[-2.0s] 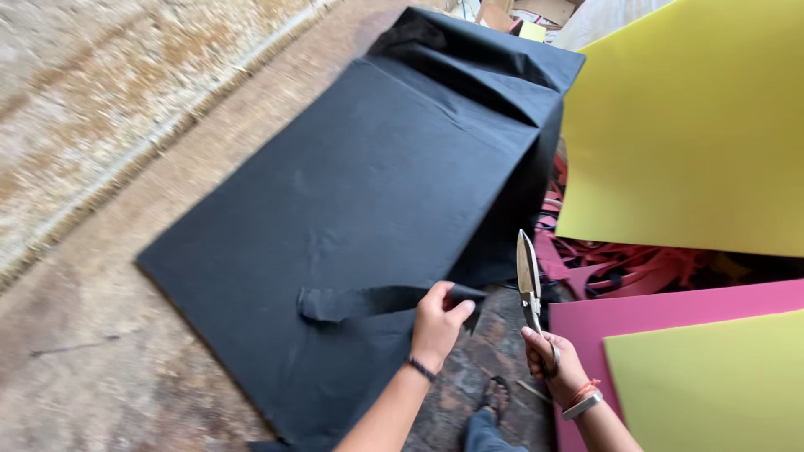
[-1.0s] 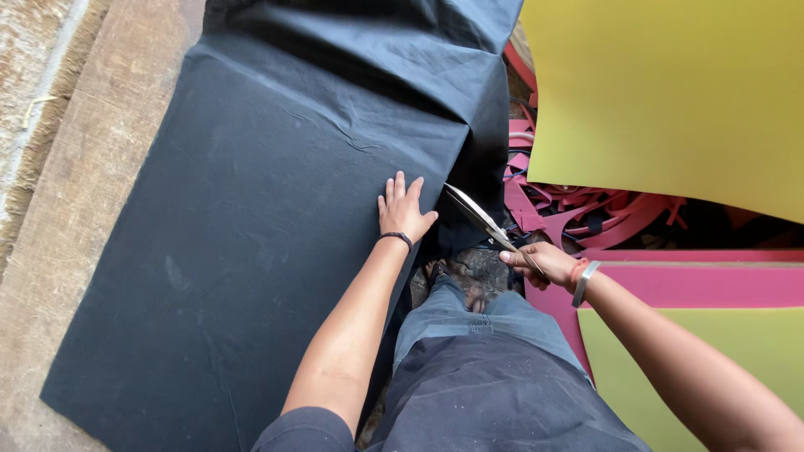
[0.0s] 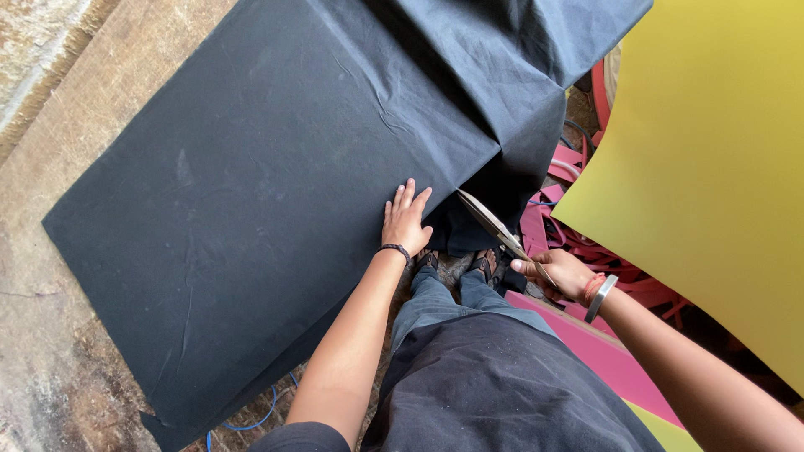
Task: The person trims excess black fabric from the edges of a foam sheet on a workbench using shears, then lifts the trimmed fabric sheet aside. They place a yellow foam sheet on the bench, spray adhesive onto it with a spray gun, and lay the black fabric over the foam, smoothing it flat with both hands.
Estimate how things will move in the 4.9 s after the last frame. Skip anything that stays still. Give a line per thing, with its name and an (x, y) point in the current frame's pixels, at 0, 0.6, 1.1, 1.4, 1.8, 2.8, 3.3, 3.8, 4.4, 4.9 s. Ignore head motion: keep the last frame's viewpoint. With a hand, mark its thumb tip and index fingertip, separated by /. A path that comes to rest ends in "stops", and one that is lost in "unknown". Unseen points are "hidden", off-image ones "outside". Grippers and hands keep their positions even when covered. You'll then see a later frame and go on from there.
large metal shears: (507, 239) (507, 235) (499, 232) (488, 221) (459, 189) (361, 65) outside (636, 16) (467, 112) (502, 134)
large black fabric offcut: hidden hidden hidden hidden hidden (456, 0) (456, 0) (597, 66) (555, 94) (547, 126)
left hand: (428, 230)/(428, 187) (429, 229)/(429, 185) (429, 230)/(428, 187) (425, 227)/(416, 179) (421, 222)/(416, 186) (361, 128)/(339, 100) (362, 125)/(342, 98) (357, 126)/(338, 100) (435, 188)/(443, 206) (450, 189)/(458, 200)
right hand: (514, 263)/(539, 281) (511, 255)/(529, 275) (499, 260)/(520, 275) (486, 251)/(508, 255) (458, 220)/(483, 225) (357, 92)/(385, 101) (327, 26)/(352, 40) (604, 41)/(619, 63) (493, 129)/(512, 127) (540, 131)/(541, 120)

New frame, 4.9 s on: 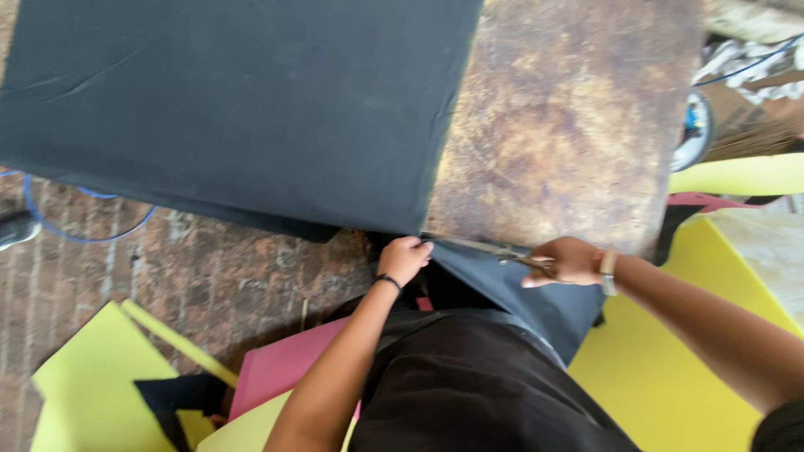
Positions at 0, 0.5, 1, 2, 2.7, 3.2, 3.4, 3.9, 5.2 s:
large metal shears: (505, 254) (463, 232) (391, 209) (280, 182) (113, 135) (72, 126) (94, 131) (269, 125) (410, 265)
large black fabric offcut: (534, 295) (509, 279) (484, 256) (385, 226) (328, 203) (265, 183) (246, 197) hidden (372, 250)
left hand: (430, 243)/(426, 255) (429, 239)/(427, 248) (433, 248)/(431, 261) (249, 169)/(254, 177) (264, 172)/(268, 183) (261, 193)/(250, 217) (190, 179)/(193, 187) (222, 158)/(216, 116) (314, 231)/(331, 187)
right hand: (527, 287)/(537, 275) (483, 258)/(500, 257) (405, 228)/(418, 231) (293, 198)/(320, 202) (118, 150)/(157, 156) (77, 144)/(113, 148) (108, 148)/(129, 159) (260, 156)/(273, 173) (384, 276)/(392, 291)

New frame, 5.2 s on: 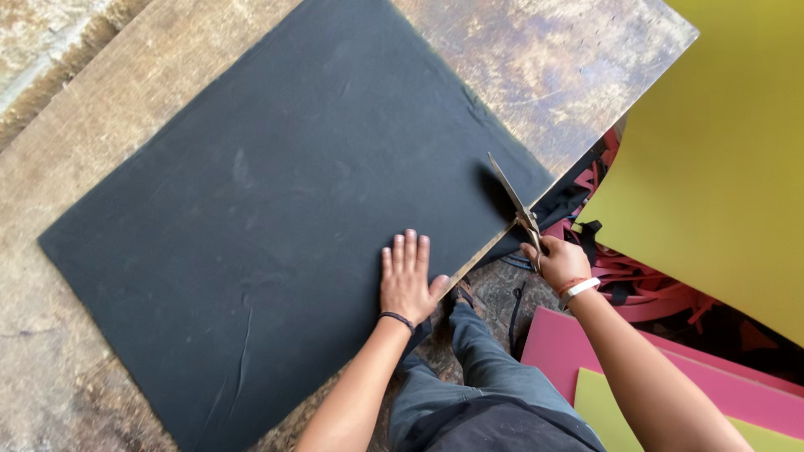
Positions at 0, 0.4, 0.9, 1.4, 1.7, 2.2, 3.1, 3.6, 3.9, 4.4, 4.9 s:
large metal shears: (526, 220) (542, 199) (478, 112) (544, 45) (485, 135) (377, 299) (387, 291) (393, 285) (381, 272) (397, 297) (498, 297)
foam sheet covered in black fabric: (295, 213) (295, 213) (295, 213) (325, 177) (530, 40) (381, 142) (126, 254) (125, 233) (158, 288) (203, 352) (204, 395)
left hand: (445, 275)/(421, 234) (518, 246)/(513, 197) (418, 282)/(412, 255) (383, 242)/(392, 216) (442, 128)/(462, 109) (291, 345)/(344, 323) (260, 306)/(239, 310) (155, 312)/(169, 309) (218, 375)/(220, 377) (269, 438)/(269, 442) (360, 378)/(369, 380)
right hand: (522, 246)/(538, 251) (536, 224)/(554, 232) (474, 147)/(496, 140) (526, 100)/(533, 95) (689, 141)/(703, 144) (376, 342)/(389, 341) (391, 330)/(406, 335) (407, 323)/(424, 324) (396, 306)/(409, 307) (422, 327)/(438, 322) (526, 316)/(522, 303)

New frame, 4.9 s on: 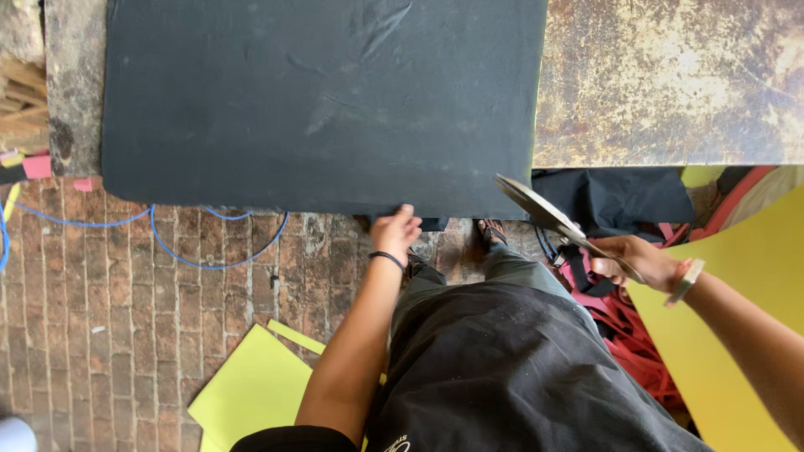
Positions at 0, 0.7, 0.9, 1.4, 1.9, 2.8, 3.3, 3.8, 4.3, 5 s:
large metal shears: (574, 235) (558, 201) (552, 200) (569, 199) (529, 197) (361, 184) (345, 183) (167, 176) (159, 195) (430, 275)
foam sheet covered in black fabric: (327, 82) (394, 95) (394, 95) (394, 95) (394, 95) (394, 95) (394, 95) (394, 95) (394, 95) (283, 105)
long thin black fabric strip: hidden hidden hidden hidden hidden hidden (276, 203) (186, 210) (155, 291) hidden
left hand: (410, 201)/(410, 210) (504, 208)/(504, 211) (502, 206)/(500, 205) (495, 204)/(496, 206) (495, 212)/(496, 219) (358, 220)/(344, 217) (324, 203)/(326, 208) (315, 254)/(314, 252) (163, 304)/(167, 302) (272, 207)/(277, 197)
right hand: (589, 263)/(584, 258) (582, 220)/(593, 220) (573, 220)/(588, 219) (593, 215)/(596, 221) (553, 212)/(568, 214) (377, 200)/(399, 198) (364, 199)/(381, 198) (163, 191)/(198, 189) (167, 214)/(193, 219) (397, 295)/(402, 306)

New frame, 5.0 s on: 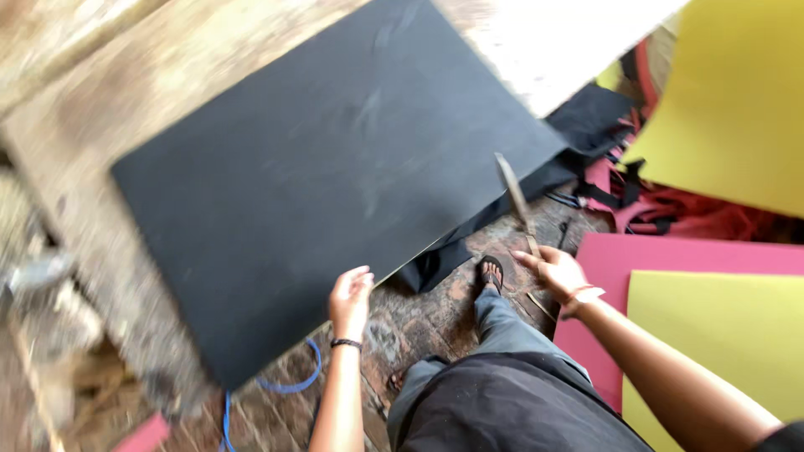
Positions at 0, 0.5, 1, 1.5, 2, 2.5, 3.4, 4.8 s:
large metal shears: (526, 222) (572, 208) (566, 205) (560, 202) (565, 185) (377, 205) (162, 300) (148, 312)
foam sheet covered in black fabric: (333, 182) (308, 196) (318, 189) (323, 188) (329, 177) (339, 151) stops
left hand: (370, 274)/(366, 266) (480, 209)/(479, 199) (474, 207)/(472, 201) (473, 210)/(470, 204) (458, 224)/(455, 216) (382, 211)/(384, 207) (208, 282)/(169, 275) (359, 102)/(334, 81)
right hand: (518, 256)/(526, 267) (566, 231)/(587, 241) (563, 226)/(579, 231) (559, 222)/(575, 231) (561, 208)/(578, 218) (396, 229)/(400, 225) (301, 265)/(302, 227) (354, 65)/(365, 34)

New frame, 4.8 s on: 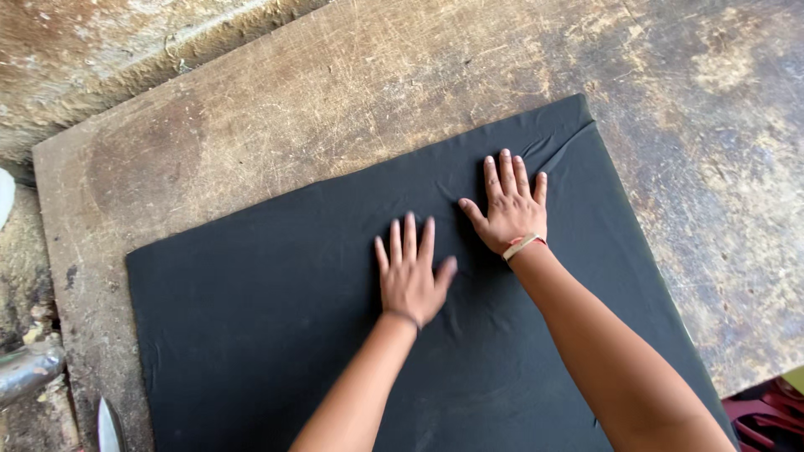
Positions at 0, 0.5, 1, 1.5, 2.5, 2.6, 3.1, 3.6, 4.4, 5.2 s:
left hand: (452, 260)/(427, 218) (408, 192)/(377, 158) (403, 198)/(373, 165) (467, 296)/(444, 247) (497, 439)/(497, 382) (497, 438)/(499, 382) (381, 276)/(359, 241) (313, 189)/(284, 159) (190, 225)/(154, 208) (332, 337)/(290, 306)
right hand: (462, 201)/(492, 156) (513, 141)/(564, 97) (555, 245)/(618, 217) (605, 366)/(680, 352) (514, 365)/(549, 312) (605, 308)/(666, 277) (624, 293)/(687, 264) (541, 271)/(584, 236) (311, 173)/(314, 134) (416, 206)/(453, 160)

